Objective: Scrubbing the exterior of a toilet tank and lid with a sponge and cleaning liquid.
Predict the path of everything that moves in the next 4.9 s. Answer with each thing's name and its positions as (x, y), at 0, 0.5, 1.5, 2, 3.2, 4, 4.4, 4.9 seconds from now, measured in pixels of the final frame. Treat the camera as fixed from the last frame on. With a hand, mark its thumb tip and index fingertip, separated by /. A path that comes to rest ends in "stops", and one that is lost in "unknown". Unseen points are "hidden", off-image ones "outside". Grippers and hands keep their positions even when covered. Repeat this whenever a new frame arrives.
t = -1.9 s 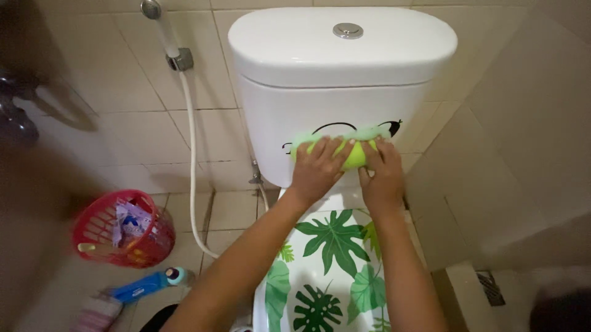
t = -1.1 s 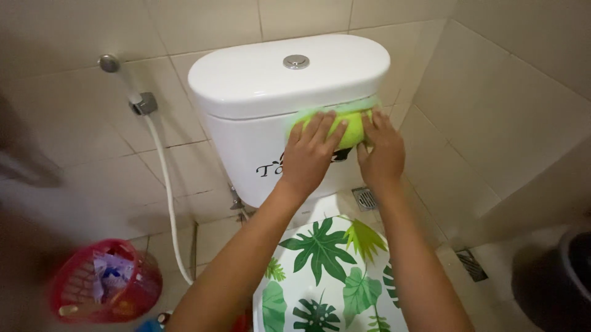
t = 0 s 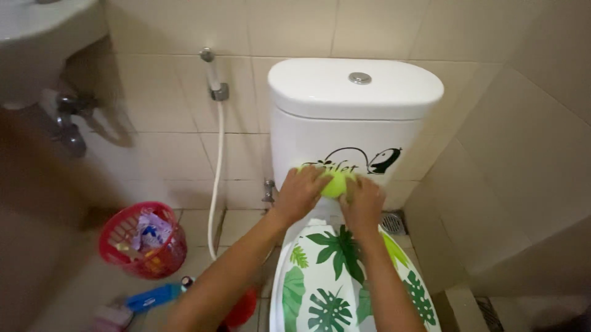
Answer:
lime green sponge: (332, 182) (329, 130) (326, 160) (330, 128) (332, 129) (323, 165) (322, 138) (322, 133)
left hand: (319, 194)/(329, 177) (318, 148)/(321, 117) (306, 184)/(315, 153) (317, 147)/(324, 118) (322, 151)/(329, 120) (313, 177)/(318, 155) (309, 159)/(317, 130) (309, 149)/(318, 124)
right hand: (342, 198)/(348, 178) (344, 157)/(344, 128) (341, 183)/(340, 156) (350, 149)/(343, 120) (357, 149)/(348, 118) (337, 175)/(332, 155) (347, 155)/(339, 129) (339, 147)/(333, 123)

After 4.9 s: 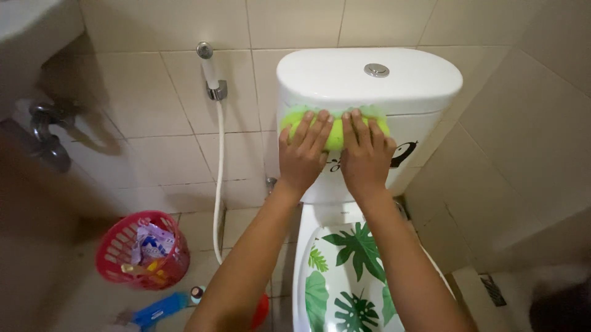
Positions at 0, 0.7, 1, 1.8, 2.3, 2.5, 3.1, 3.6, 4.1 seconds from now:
lime green sponge: (334, 128) (330, 147) (335, 178) (381, 237) (419, 141) (405, 147) (411, 137) (378, 190) (402, 146)
left hand: (320, 146)/(331, 118) (316, 156)/(327, 136) (319, 182)/(329, 164) (362, 257)/(371, 217) (382, 152)/(417, 132) (375, 157)/(403, 133) (376, 149)/(404, 126) (364, 208)/(374, 180) (381, 164)/(400, 136)
right hand: (353, 142)/(347, 116) (346, 161)/(343, 135) (351, 188)/(347, 168) (397, 258)/(402, 223) (416, 227)/(441, 194) (408, 229)/(433, 197) (407, 227)/(427, 196) (404, 231)/(421, 202) (405, 228)/(423, 195)

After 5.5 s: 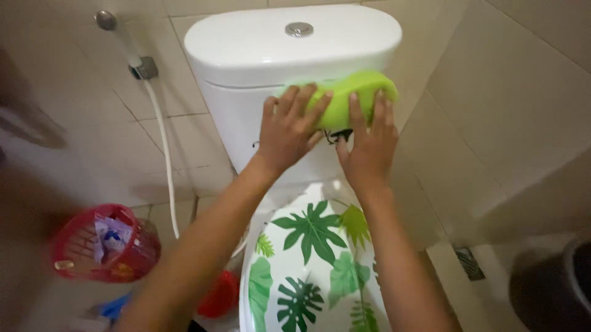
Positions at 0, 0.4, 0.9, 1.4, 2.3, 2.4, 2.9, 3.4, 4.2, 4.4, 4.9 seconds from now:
lime green sponge: (339, 101) (335, 123) (328, 103) (301, 84) (278, 82) (277, 86) (279, 160) (246, 85) (257, 135) (263, 153) (270, 116)
left hand: (319, 132)/(328, 93) (319, 152)/(329, 117) (309, 133)/(318, 101) (278, 108)/(288, 77) (258, 107)/(258, 77) (259, 112)/(259, 83) (256, 168)/(267, 151) (221, 105)/(228, 70) (237, 149)/(243, 126) (240, 167)/(251, 145) (250, 132)/(255, 106)
right hand: (342, 138)/(354, 96) (340, 151)/(350, 118) (336, 128)/(343, 103) (318, 116)/(326, 81) (287, 109)/(287, 75) (288, 113)/(286, 80) (287, 181)/(291, 153) (266, 114)/(256, 73) (268, 152)/(262, 123) (280, 168)/(273, 146) (280, 140)/(270, 105)

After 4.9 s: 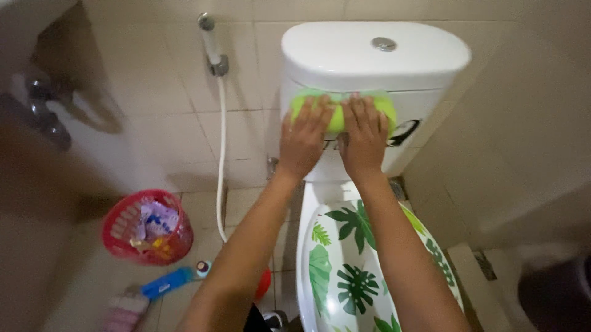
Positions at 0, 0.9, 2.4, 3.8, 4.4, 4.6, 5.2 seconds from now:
lime green sponge: (341, 113) (331, 162) (327, 177) (312, 168) (316, 174) stops
left hand: (320, 127)/(330, 103) (318, 170)/(326, 156) (315, 188)/(321, 172) (302, 184)/(287, 158) (303, 188)/(294, 162) (306, 186)/(293, 162) (303, 183)/(287, 162)
right hand: (344, 135)/(343, 103) (336, 180)/(335, 152) (329, 190)/(332, 167) (325, 180)/(340, 160) (328, 185)/(341, 164) (331, 187)/(343, 167) (330, 184)/(340, 163)

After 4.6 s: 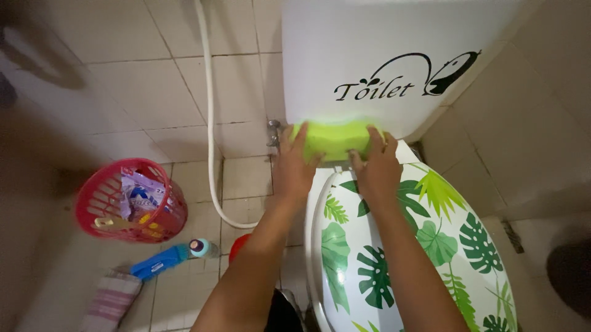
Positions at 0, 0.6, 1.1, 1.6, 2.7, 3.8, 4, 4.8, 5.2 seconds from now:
lime green sponge: (337, 140) (336, 139) (336, 132) (336, 135) (332, 152) (345, 235) (370, 251) (403, 284) (395, 257)
left hand: (322, 155)/(305, 121) (317, 151)/(297, 122) (314, 143)/(297, 113) (315, 145)/(296, 116) (309, 176)/(287, 140) (318, 256)/(309, 220) (348, 279)/(337, 236) (372, 302)/(376, 251) (361, 270)/(378, 233)
right hand: (351, 156)/(370, 130) (351, 153)/(367, 125) (354, 152)/(365, 124) (361, 153)/(367, 126) (358, 168)/(362, 147) (368, 259)/(392, 233) (390, 278)/(417, 242) (414, 323)/(444, 271) (395, 281)/(430, 235)

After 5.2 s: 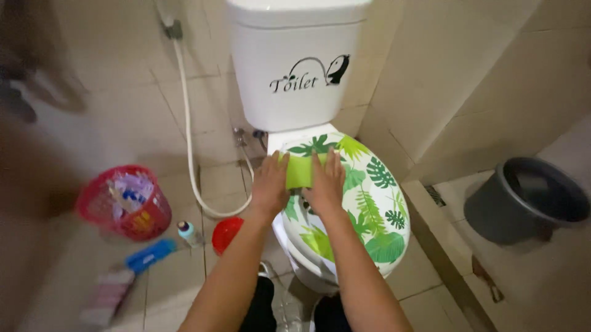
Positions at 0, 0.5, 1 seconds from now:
lime green sponge: (301, 171) (273, 171) (244, 178)
left hand: (283, 186)/(286, 154) (258, 184)/(254, 155) (232, 193)/(225, 161)
right hand: (305, 189)/(316, 151) (288, 189)/(290, 153) (251, 191)/(252, 155)

